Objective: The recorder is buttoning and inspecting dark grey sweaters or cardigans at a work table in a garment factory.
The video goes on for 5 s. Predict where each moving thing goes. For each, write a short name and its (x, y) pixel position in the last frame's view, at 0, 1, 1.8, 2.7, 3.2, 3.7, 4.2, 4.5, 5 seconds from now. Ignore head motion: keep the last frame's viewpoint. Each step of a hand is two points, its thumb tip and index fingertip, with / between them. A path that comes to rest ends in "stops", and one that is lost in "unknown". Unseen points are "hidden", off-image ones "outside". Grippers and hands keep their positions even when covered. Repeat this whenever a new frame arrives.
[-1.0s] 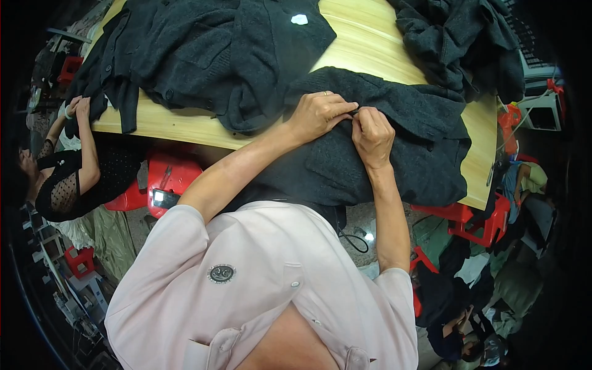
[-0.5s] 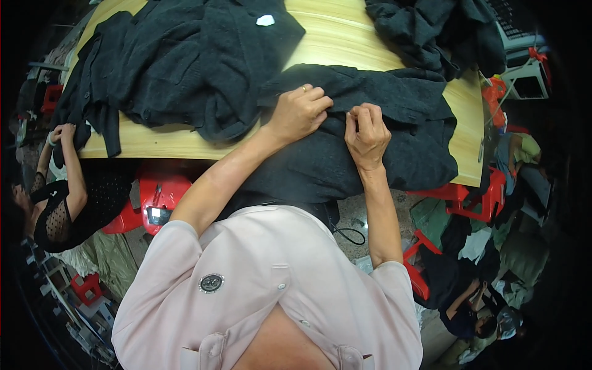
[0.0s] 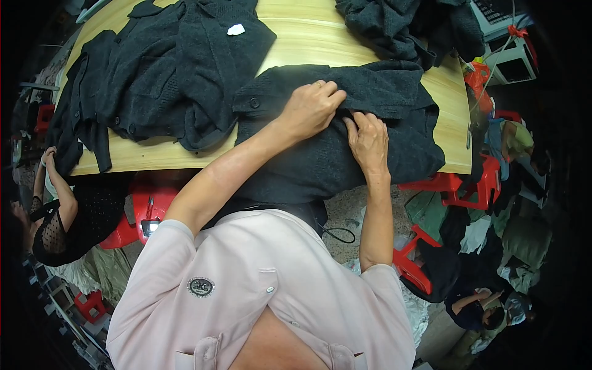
left hand: (335, 105)/(334, 103) (345, 108)/(343, 103) (345, 109)/(344, 106) (343, 100)/(338, 103) (344, 108)/(340, 107) (341, 116)/(341, 111) (338, 132)/(347, 127) (371, 124)/(374, 120) (386, 122)/(382, 118)
right hand: (349, 120)/(351, 112) (348, 120)/(347, 116) (348, 118)/(350, 115) (347, 118)/(350, 116) (348, 116)/(352, 115) (351, 120)/(354, 122) (390, 132)/(397, 129) (379, 138)/(389, 132) (388, 134)/(389, 130)

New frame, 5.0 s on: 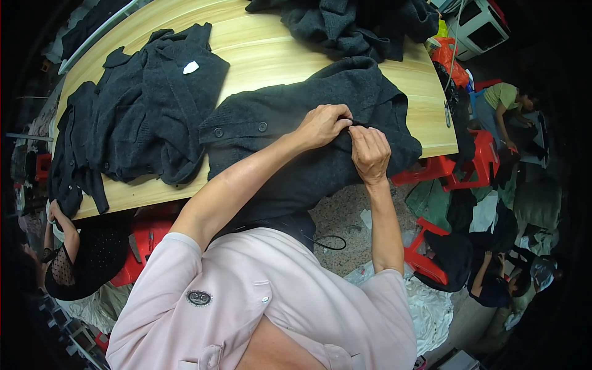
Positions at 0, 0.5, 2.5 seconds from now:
dark grey buttoned cardigan: (310, 148) (307, 151) (52, 283)
left hand: (349, 121)/(346, 118) (344, 135)/(346, 125) (44, 240)/(34, 236)
right hand: (353, 133)/(354, 128) (350, 133)/(353, 135) (149, 133)/(143, 89)

